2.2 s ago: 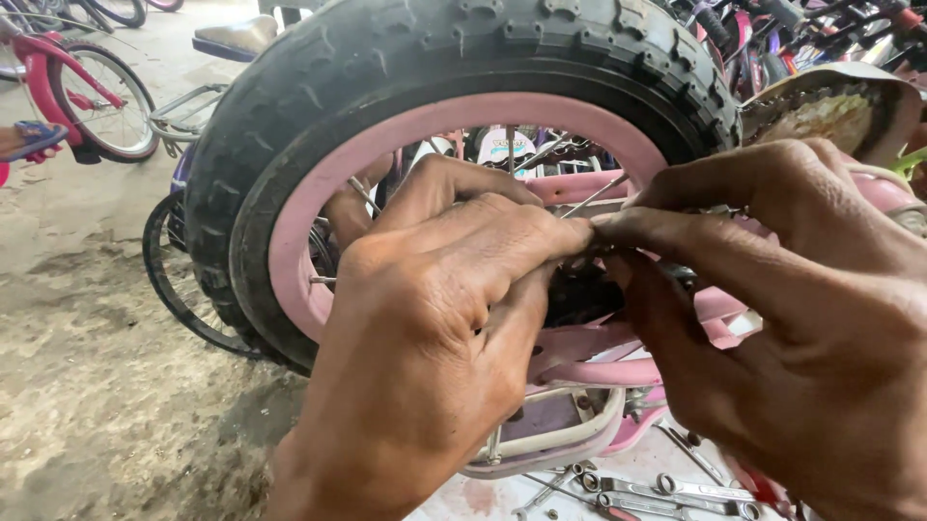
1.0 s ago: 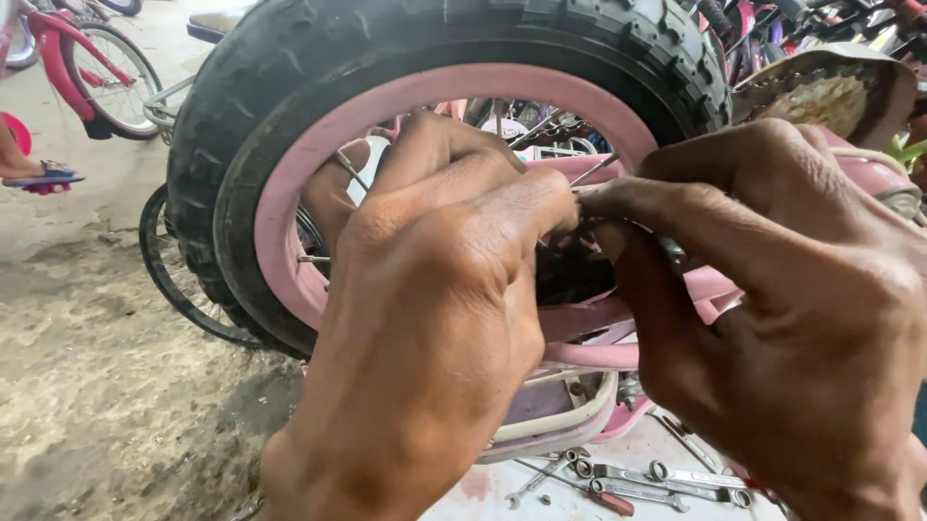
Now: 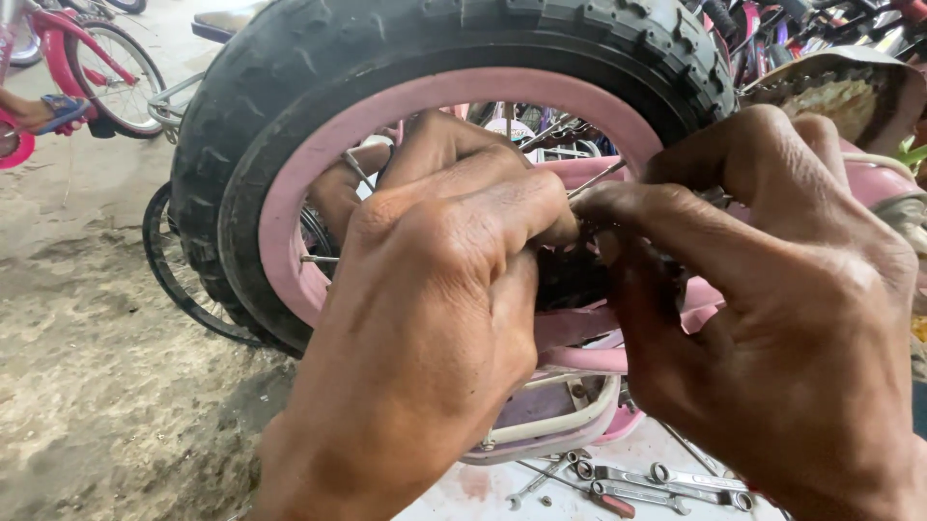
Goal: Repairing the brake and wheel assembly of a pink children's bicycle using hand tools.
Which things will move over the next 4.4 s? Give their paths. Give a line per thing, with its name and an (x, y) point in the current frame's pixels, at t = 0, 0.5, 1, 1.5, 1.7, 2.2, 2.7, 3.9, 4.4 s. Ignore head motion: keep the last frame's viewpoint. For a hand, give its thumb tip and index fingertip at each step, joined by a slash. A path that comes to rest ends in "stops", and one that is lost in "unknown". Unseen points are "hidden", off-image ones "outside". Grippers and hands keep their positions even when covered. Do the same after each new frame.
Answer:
brake cable with coil spring: hidden hidden hidden (619, 215) (612, 219) (601, 231) hidden hidden (540, 241)
left hand: (544, 246)/(571, 251) (529, 239)/(562, 221) (536, 258)/(564, 211) (525, 253)/(548, 214) (538, 275)/(559, 224) (536, 283)/(557, 235) (532, 280)/(541, 238) (475, 291)/(479, 250) (490, 308)/(477, 246)
right hand: (621, 240)/(597, 191) (606, 242)/(596, 202) (616, 247)/(598, 202) (669, 201)/(647, 162) (674, 208)/(653, 176) (610, 235)/(598, 186) (605, 220)/(594, 186) (591, 217)/(565, 198) (599, 223)/(569, 205)

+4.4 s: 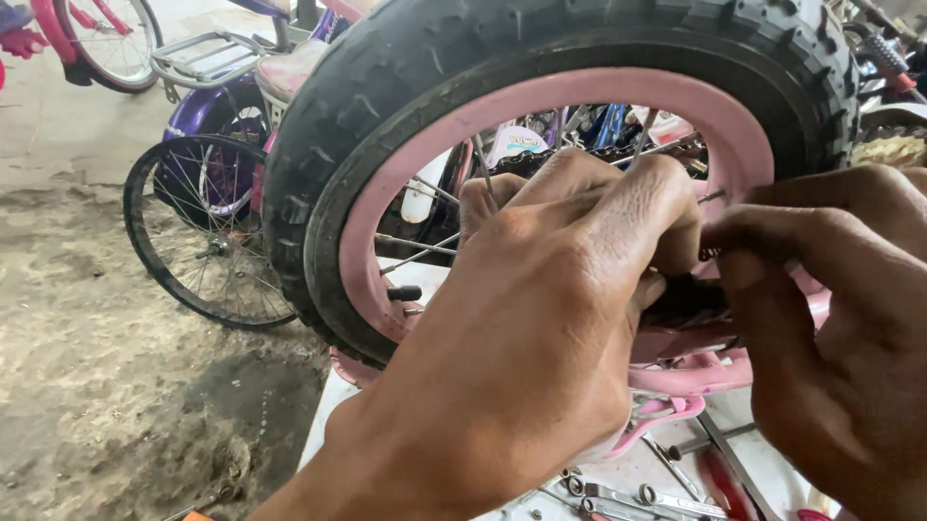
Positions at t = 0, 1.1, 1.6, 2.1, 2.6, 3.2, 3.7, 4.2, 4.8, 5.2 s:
brake cable with coil spring: (708, 253) hidden hidden (714, 196) (692, 236) (710, 239) hidden hidden (765, 221) (755, 215)
left hand: (666, 314)/(684, 249) (594, 332)/(638, 258) (513, 301)/(542, 252) (612, 307)/(669, 258) (618, 254)/(654, 216) (610, 254)/(644, 224) (555, 289)/(574, 276) (542, 238)/(570, 227) (669, 263)/(679, 227) (669, 329)/(661, 235)

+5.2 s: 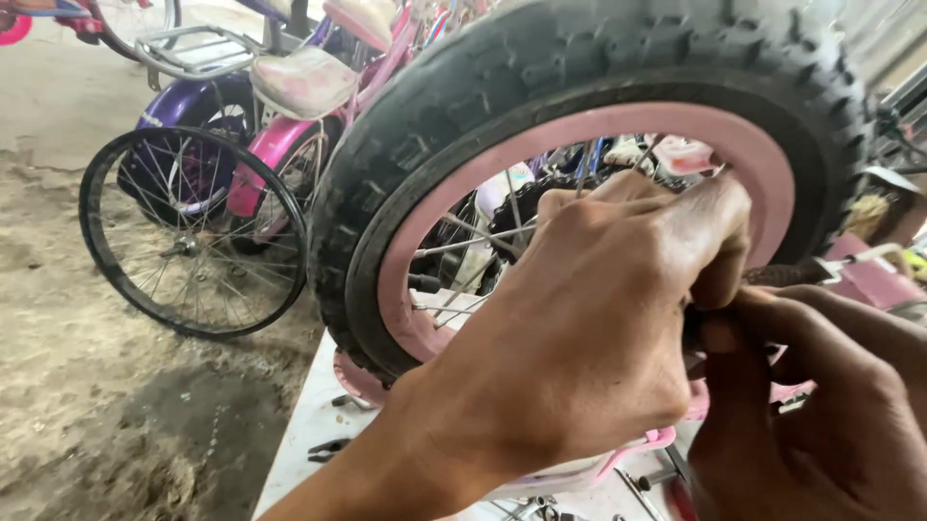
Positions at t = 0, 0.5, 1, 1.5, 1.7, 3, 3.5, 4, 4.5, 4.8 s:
brake cable with coil spring: (775, 275) (790, 288) (785, 285) (771, 282) (769, 278) (766, 282) (775, 285) (784, 289) (792, 292) (821, 293)
left hand: (706, 362)/(710, 288) (705, 295)/(714, 294) (694, 295)/(706, 275) (666, 308)/(705, 280) (676, 313)/(706, 284) (672, 334)/(694, 298) (664, 338)/(693, 287) (692, 378)/(703, 307) (687, 299)/(715, 295) (726, 299)/(740, 298)
right hand: (710, 303)/(706, 278) (731, 316)/(766, 291) (718, 327)/(749, 306) (700, 319)/(748, 299) (693, 310)/(738, 283) (701, 299)/(704, 304) (729, 325)/(725, 299) unknown

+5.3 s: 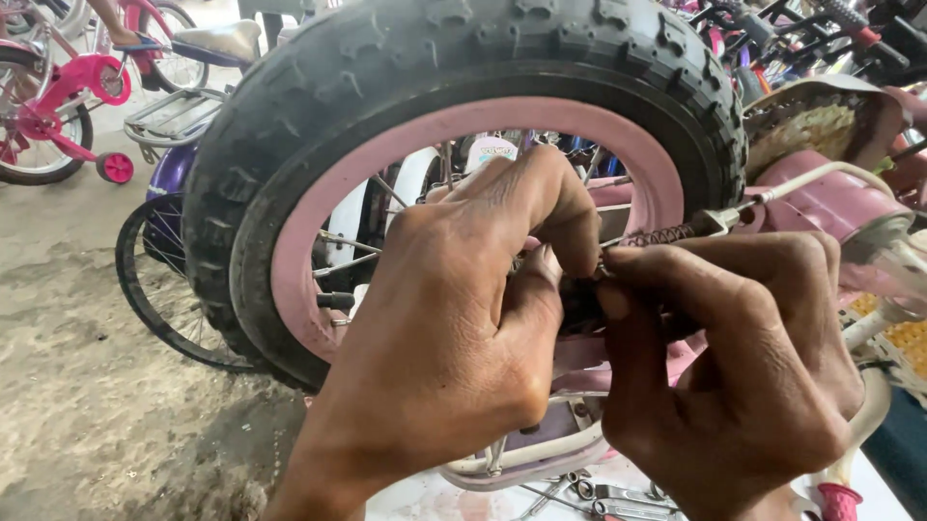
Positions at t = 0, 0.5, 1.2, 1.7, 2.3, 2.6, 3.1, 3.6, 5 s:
small metal nut: (603, 271) (619, 254) (614, 242) (610, 235) hidden hidden hidden (643, 259) (604, 246)
brake cable with coil spring: (656, 237) (680, 210) (707, 177) (674, 174) (642, 177) (638, 149) (687, 139) (658, 156) (640, 188)
left hand: (548, 262)/(564, 248) (559, 244)/(589, 214) (568, 211)/(626, 158) (540, 211)/(596, 153) (528, 214)/(564, 144) (526, 215)/(576, 140) (566, 239)/(612, 151) (556, 258)/(563, 175) (524, 252)/(534, 173)
right hand: (625, 278)/(639, 269) (635, 251)/(655, 232) (638, 259)/(667, 216) (612, 263)/(655, 209) (596, 261)/(603, 219) (631, 261)/(653, 244) (702, 292)/(718, 218) (631, 255)/(684, 208) (613, 259)/(636, 237)

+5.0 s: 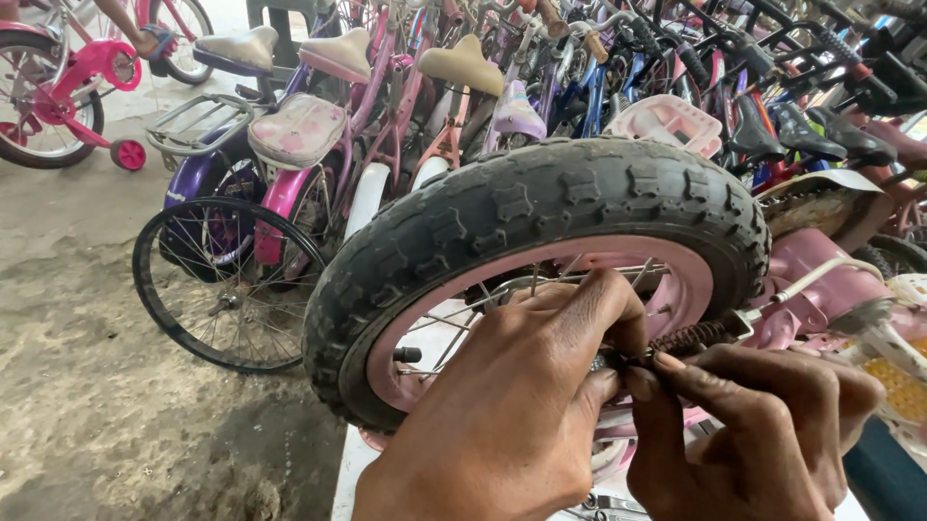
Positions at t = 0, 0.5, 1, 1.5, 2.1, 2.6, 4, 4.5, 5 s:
left hand: (605, 389)/(619, 339) (596, 381)/(621, 340) (602, 391)/(620, 340) (601, 390)/(619, 339) (593, 375)/(626, 335) (616, 384)/(637, 332) (653, 381)/(701, 316) (686, 383)/(718, 339) (679, 387)/(718, 333)
right hand: (655, 367)/(678, 364) (662, 366)/(676, 358) (658, 367)/(677, 369) (660, 373)/(674, 367) (654, 359)/(659, 355) (660, 371)/(655, 356) (738, 375)/(722, 314) (766, 373)/(752, 327) (768, 389)/(768, 347)

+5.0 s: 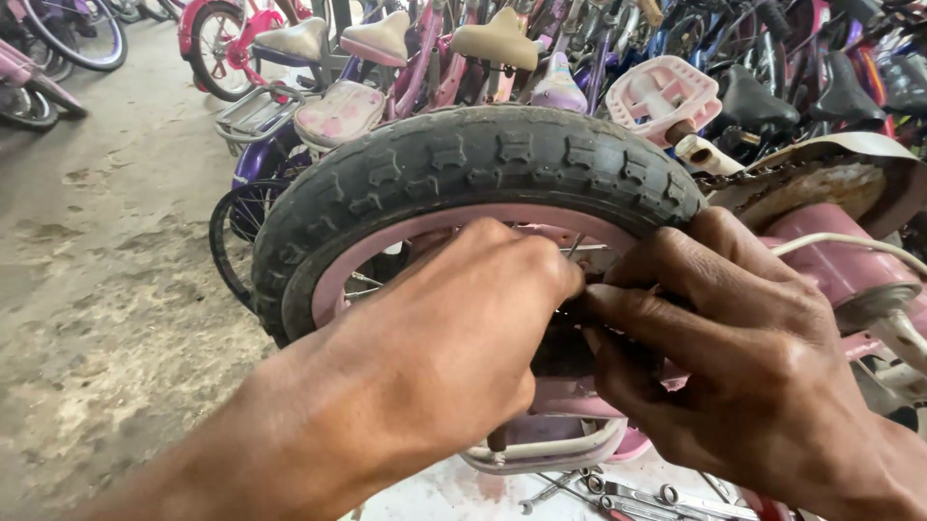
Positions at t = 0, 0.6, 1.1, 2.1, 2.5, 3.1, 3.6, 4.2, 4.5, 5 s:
left hand: (513, 338)/(561, 290) (521, 332)/(531, 298) (526, 344)/(543, 320) (519, 343)/(548, 314) (509, 346)/(540, 303) (545, 346)/(549, 331) (558, 360)/(549, 341) (558, 352)/(551, 350) (565, 355)/(551, 350) (565, 370)/(567, 334)
right hand: (611, 348)/(590, 302) (613, 354)/(598, 300) (609, 357)/(585, 292) (590, 332)/(590, 301) (594, 331)/(591, 301) (607, 332)/(600, 292) (597, 333)/(600, 304) (580, 326)/(599, 306) (578, 323)/(600, 301) (606, 313)/(614, 311)

